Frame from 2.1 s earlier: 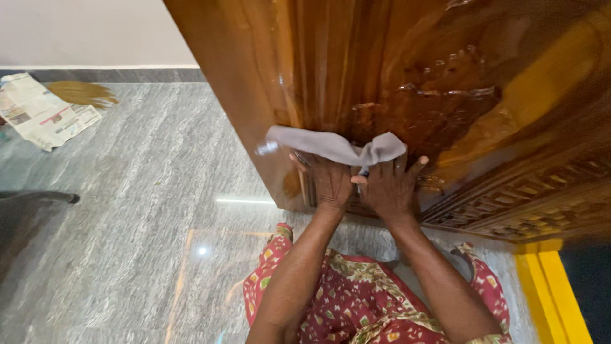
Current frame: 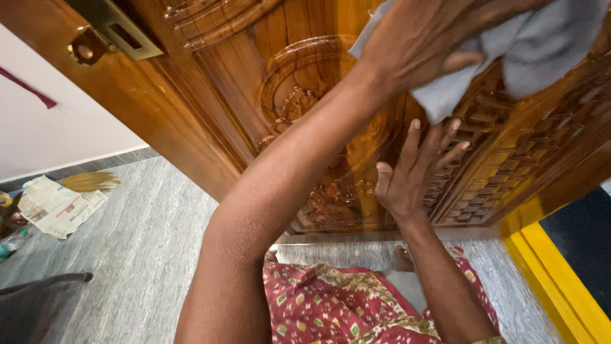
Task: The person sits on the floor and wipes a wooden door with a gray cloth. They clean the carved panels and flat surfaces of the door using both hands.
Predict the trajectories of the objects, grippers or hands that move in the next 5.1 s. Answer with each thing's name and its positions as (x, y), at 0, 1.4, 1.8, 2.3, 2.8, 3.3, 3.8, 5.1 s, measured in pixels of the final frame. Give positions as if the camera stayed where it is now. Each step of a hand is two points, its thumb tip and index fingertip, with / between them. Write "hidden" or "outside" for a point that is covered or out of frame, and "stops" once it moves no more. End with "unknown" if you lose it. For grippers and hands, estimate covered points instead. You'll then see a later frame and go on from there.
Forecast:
gray cloth: hidden (321, 168) (252, 184) (235, 193) (266, 168) (349, 145) (317, 158) (173, 139)
right hand: (383, 162)/(418, 123) (310, 168)/(322, 134) (254, 185)/(269, 156) (246, 195)/(247, 173) (301, 175)/(307, 153) (397, 141)/(402, 129) (334, 169)/(368, 138) (180, 155)/(152, 119)

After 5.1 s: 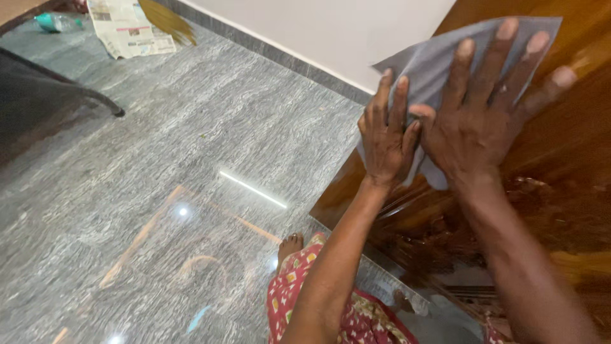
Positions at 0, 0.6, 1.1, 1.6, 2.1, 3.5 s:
gray cloth: (449, 91) (361, 154) (343, 182) (355, 178) (487, 97) outside
left hand: (418, 121)/(400, 83) (347, 152)/(355, 150) (343, 177)/(332, 177) (372, 175)/(338, 167) (510, 126)/(502, 71) outside
right hand: (420, 107)/(466, 51) (349, 151)/(366, 126) (340, 179)/(344, 160) (370, 184)/(359, 158) (505, 121)/(551, 76) outside

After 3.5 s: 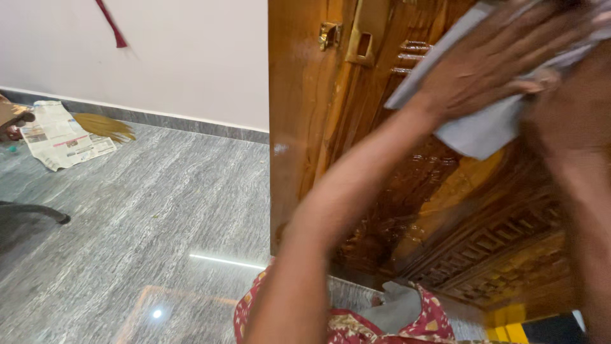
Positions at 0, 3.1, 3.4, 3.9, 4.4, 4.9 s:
gray cloth: (487, 86) outside outside outside (523, 126) (451, 163)
left hand: (543, 94)/(569, 41) outside outside (603, 144)/outside (466, 153)/(478, 102) (428, 223)/(435, 173)
right hand: (520, 90)/(595, 42) outside outside outside (462, 145)/(514, 100) (417, 183)/(426, 147)

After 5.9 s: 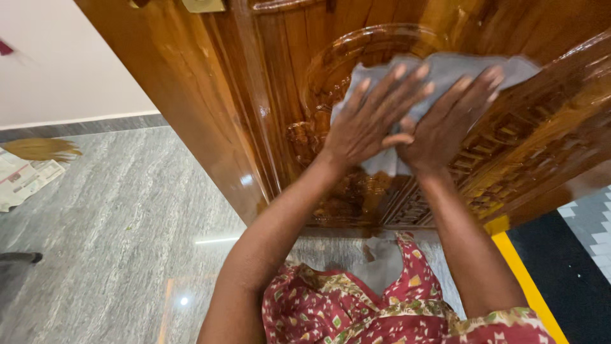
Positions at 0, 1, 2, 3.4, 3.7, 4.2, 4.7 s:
gray cloth: (420, 100) (506, 78) (560, 63) (441, 109) (383, 111) (346, 172) (346, 145)
left hand: (423, 147)/(435, 88) (516, 55)/(567, 16) (522, 97)/(591, 45) (415, 137)/(427, 103) (367, 130)/(354, 96) (339, 180)/(328, 161) (340, 158)/(310, 134)
right hand: (405, 121)/(464, 83) (542, 57)/outside (555, 79)/outside (432, 127)/(502, 103) (377, 122)/(430, 88) (347, 179)/(363, 168) (349, 149)/(366, 114)

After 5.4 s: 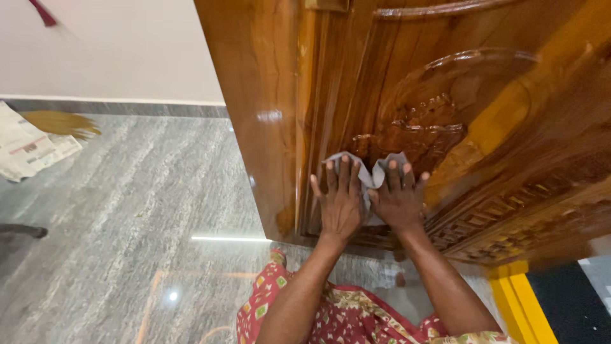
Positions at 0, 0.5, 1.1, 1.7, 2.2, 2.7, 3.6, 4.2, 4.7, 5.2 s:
gray cloth: (369, 182) (377, 171) (358, 164) (345, 187) (309, 144) (302, 195) (277, 151) (280, 170) (325, 141) (313, 146)
left hand: (359, 191)/(355, 165) (366, 183)/(350, 157) (353, 182)/(334, 159) (348, 198)/(320, 170) (313, 180)/(279, 156) (290, 189)/(248, 164) (291, 181)/(258, 159) (295, 175)/(271, 152) (314, 163)/(295, 133) (310, 147)/(297, 127)
right hand: (371, 187)/(382, 165) (381, 177)/(399, 142) (353, 154)/(371, 117) (346, 182)/(334, 152) (306, 135)/(333, 90) (310, 179)/(294, 162) (288, 144)/(300, 107) (307, 180)/(289, 143) (337, 131)/(377, 76) (335, 143)/(348, 109)

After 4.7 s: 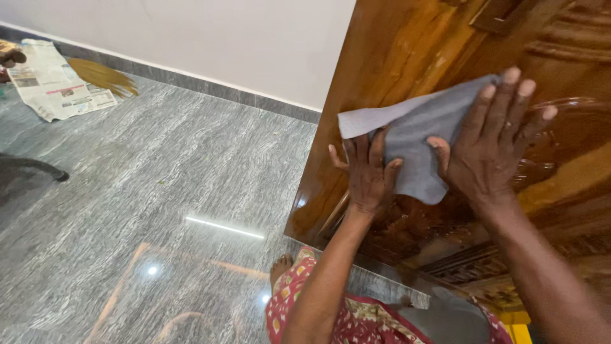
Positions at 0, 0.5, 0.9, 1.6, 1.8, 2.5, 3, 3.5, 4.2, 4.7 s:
gray cloth: (415, 139) (402, 142) (381, 153) (412, 98) (393, 119) (349, 155) (374, 114) (337, 154) (344, 123) (322, 153)
left hand: (399, 159)/(383, 126) (394, 143)/(388, 120) (375, 154)/(358, 129) (401, 104)/(395, 66) (382, 120)/(370, 86) (356, 157)/(334, 136) (371, 151)/(349, 121) (346, 169)/(319, 153) (350, 153)/(316, 126) (334, 169)/(305, 151)
right hand: (431, 131)/(491, 82) (429, 142)/(462, 110) (382, 159)/(395, 132) (413, 109)/(446, 65) (393, 132)/(419, 90) (364, 174)/(354, 147) (368, 118)/(396, 71) (339, 165)/(337, 133) (350, 129)/(354, 84) (322, 164)/(314, 133)

